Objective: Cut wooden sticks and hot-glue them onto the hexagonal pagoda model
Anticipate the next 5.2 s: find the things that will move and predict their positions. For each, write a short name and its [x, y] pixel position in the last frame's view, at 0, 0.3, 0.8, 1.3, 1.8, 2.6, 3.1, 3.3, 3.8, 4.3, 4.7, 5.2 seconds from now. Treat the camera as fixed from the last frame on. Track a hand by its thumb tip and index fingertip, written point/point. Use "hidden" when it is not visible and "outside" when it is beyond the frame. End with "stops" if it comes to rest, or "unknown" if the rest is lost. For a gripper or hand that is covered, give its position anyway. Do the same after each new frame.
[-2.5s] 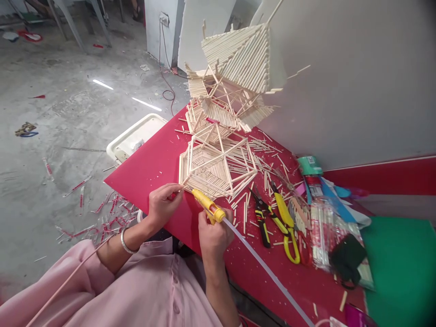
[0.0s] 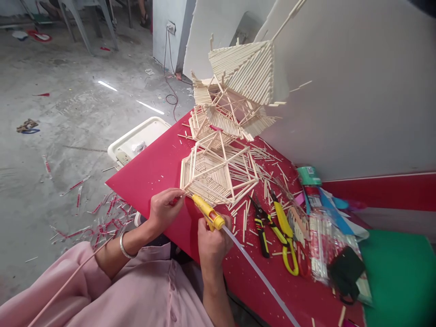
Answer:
yellow hot glue gun: [210, 214] [210, 214] [211, 215] [211, 214] [211, 214] [209, 214] [207, 214] [203, 215] [205, 216] [224, 229] [224, 239] [214, 222]
right hand: [213, 218]/[210, 214] [212, 217]/[209, 215] [213, 217]/[209, 216] [213, 218]/[210, 214] [213, 218]/[209, 216] [212, 215]/[211, 213] [208, 212]/[209, 210] [205, 214]/[207, 212] [206, 214]/[208, 210] [218, 231]/[218, 235] [223, 244]/[222, 248] [216, 229]/[220, 232]

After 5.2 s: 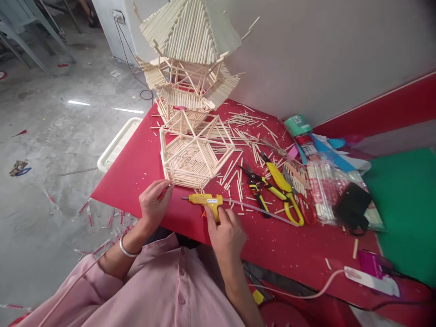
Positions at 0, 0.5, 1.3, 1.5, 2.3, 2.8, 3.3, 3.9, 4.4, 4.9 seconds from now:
yellow hot glue gun: [208, 203] [210, 203] [208, 205] [209, 205] [266, 237] [269, 234] stops
right hand: [209, 208]/[216, 210] [182, 202]/[180, 196] [213, 218]/[222, 210] [215, 223]/[218, 221] [266, 257]/[268, 261] [221, 222]/[217, 217] [181, 186]/[178, 179] stops

